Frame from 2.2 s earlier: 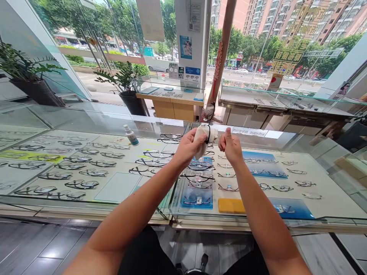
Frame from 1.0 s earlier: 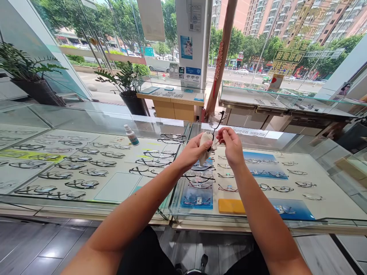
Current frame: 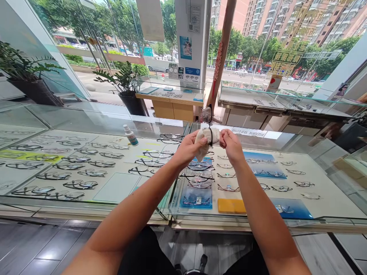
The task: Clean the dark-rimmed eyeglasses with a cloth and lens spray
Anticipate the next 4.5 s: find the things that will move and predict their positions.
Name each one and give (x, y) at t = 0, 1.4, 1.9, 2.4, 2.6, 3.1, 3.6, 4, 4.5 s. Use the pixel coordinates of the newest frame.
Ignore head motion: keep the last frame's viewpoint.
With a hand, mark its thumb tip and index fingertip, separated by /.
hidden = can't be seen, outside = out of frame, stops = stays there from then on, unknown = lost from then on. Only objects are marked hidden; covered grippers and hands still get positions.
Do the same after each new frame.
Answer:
dark-rimmed eyeglasses: (209, 125) (215, 134) (212, 135) (217, 134) (215, 134) (214, 134) (214, 135) (217, 137) (213, 137)
beige cleaning cloth: (205, 140) (207, 151) (204, 151) (208, 149) (208, 145) (206, 152) (206, 146) (208, 153) (203, 155)
left hand: (211, 138)/(210, 137) (218, 153)/(214, 151) (212, 138)/(209, 148) (217, 152)/(214, 151) (219, 149)/(210, 149) (210, 138)/(210, 147) (215, 143)/(210, 146) (216, 146)/(212, 152) (211, 137)/(208, 150)
right hand: (223, 128)/(221, 136) (214, 133)/(212, 138) (211, 135)/(210, 141) (216, 132)/(214, 138) (214, 133)/(211, 137) (214, 134)/(208, 137) (211, 135)/(206, 136) (218, 135)/(212, 138) (212, 136)/(207, 138)

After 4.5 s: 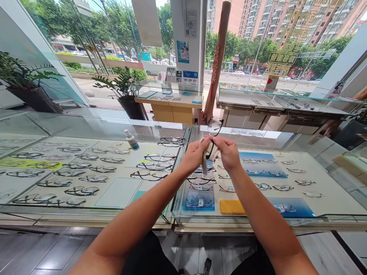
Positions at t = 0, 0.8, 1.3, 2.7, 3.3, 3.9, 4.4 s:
dark-rimmed eyeglasses: (213, 138) (218, 135) (221, 136) (216, 140) (220, 136) stops
beige cleaning cloth: (205, 157) (207, 141) (213, 146) (204, 144) (203, 140) (208, 152) (211, 152)
left hand: (212, 138)/(209, 151) (203, 131)/(206, 134) (221, 147)/(226, 146) (202, 128)/(205, 136) (198, 128)/(200, 129) (204, 135)/(205, 137) (210, 138)/(204, 135)
right hand: (213, 138)/(208, 140) (217, 133)/(215, 138) (219, 135)/(216, 141) (214, 140)/(212, 147) (221, 134)/(217, 141) (221, 137)/(218, 144) (220, 137)/(218, 146)

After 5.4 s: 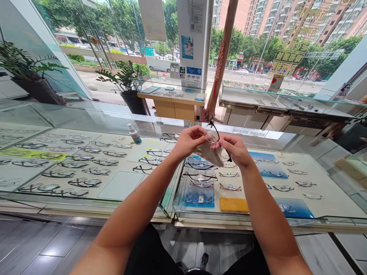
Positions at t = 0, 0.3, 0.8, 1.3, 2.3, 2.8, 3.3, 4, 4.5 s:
dark-rimmed eyeglasses: (219, 141) (220, 139) (224, 139) (221, 142) (220, 140) (225, 136) (225, 136) (219, 140) (226, 135)
beige cleaning cloth: (211, 150) (209, 152) (208, 154) (207, 158) (208, 157) (216, 154) (214, 154) (211, 157) (214, 156)
left hand: (213, 138)/(206, 138) (213, 137)/(207, 138) (215, 141)/(209, 141) (216, 141)/(211, 144) (217, 139)/(212, 145) (216, 142)/(216, 142) (215, 138)/(210, 143) (220, 142)/(211, 144) (219, 145)/(216, 142)
right hand: (219, 140)/(215, 149) (220, 138)/(217, 147) (224, 138)/(221, 147) (221, 141)/(218, 151) (220, 139)/(217, 148) (226, 134)/(224, 143) (226, 135)/(224, 143) (218, 141)/(214, 148) (226, 135)/(222, 143)

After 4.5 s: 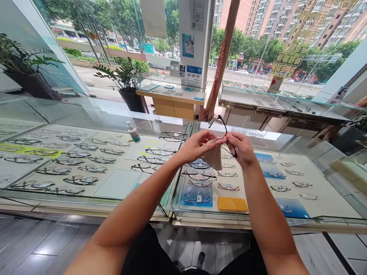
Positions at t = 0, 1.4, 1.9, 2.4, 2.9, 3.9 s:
dark-rimmed eyeglasses: (225, 135) (229, 134) (236, 129) (243, 127) (222, 135) (213, 138)
beige cleaning cloth: (213, 156) (219, 155) (219, 150) (220, 145) (212, 157) (202, 140)
left hand: (218, 145)/(216, 142) (213, 150)/(218, 148) (215, 148)/(207, 152) (215, 142)/(205, 140) (218, 144)/(213, 145) (204, 127)/(195, 131)
right hand: (226, 134)/(222, 142) (230, 134)/(227, 142) (237, 128)/(232, 135) (244, 124)/(238, 130) (224, 134)/(219, 142) (212, 135)/(207, 140)

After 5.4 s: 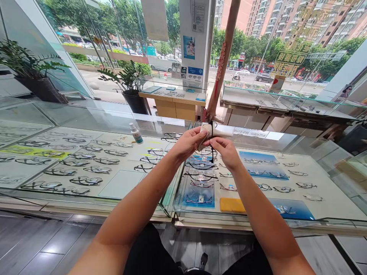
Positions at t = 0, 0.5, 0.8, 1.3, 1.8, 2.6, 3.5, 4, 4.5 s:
dark-rimmed eyeglasses: (212, 140) (211, 139) (210, 141) (214, 147) (209, 138) (214, 140) stops
beige cleaning cloth: (204, 135) (211, 135) (214, 138) (220, 143) (206, 136) stops
left hand: (211, 131)/(209, 136) (209, 129)/(210, 133) (211, 133)/(211, 136) (216, 138)/(213, 143) (208, 129)/(206, 133) (211, 134)/(212, 136) (209, 132)/(208, 139) (207, 127)/(206, 139) (210, 134)/(208, 136)
right hand: (209, 140)/(204, 146) (228, 126)/(223, 133) (222, 134)/(219, 137) (232, 125)/(227, 133) (209, 139)/(208, 143) (213, 141)/(210, 144) (214, 140)/(211, 145) (208, 143)/(206, 149) (211, 142)/(209, 146)

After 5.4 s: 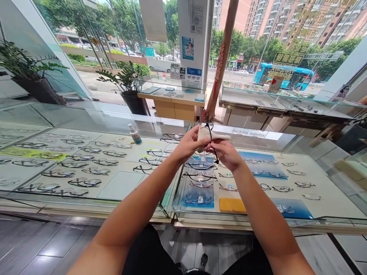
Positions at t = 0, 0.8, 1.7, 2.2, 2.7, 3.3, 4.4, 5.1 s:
dark-rimmed eyeglasses: (211, 142) (209, 145) (209, 146) (210, 145) (210, 143) (221, 137) (218, 139) (224, 73)
beige cleaning cloth: (205, 137) (210, 139) (210, 140) (209, 140) (207, 136) (201, 131) (194, 141) (185, 94)
left hand: (213, 140)/(207, 135) (206, 130)/(205, 142) (206, 130)/(204, 141) (212, 136)/(205, 139) (212, 141)/(209, 137) (196, 120)/(192, 126) (213, 144)/(202, 127) (214, 86)/(181, 50)
right hand: (210, 143)/(207, 147) (208, 147)/(205, 150) (208, 146)/(207, 151) (206, 147)/(205, 149) (209, 143)/(207, 147) (220, 136)/(220, 143) (244, 124)/(241, 128) (274, 101)/(276, 126)

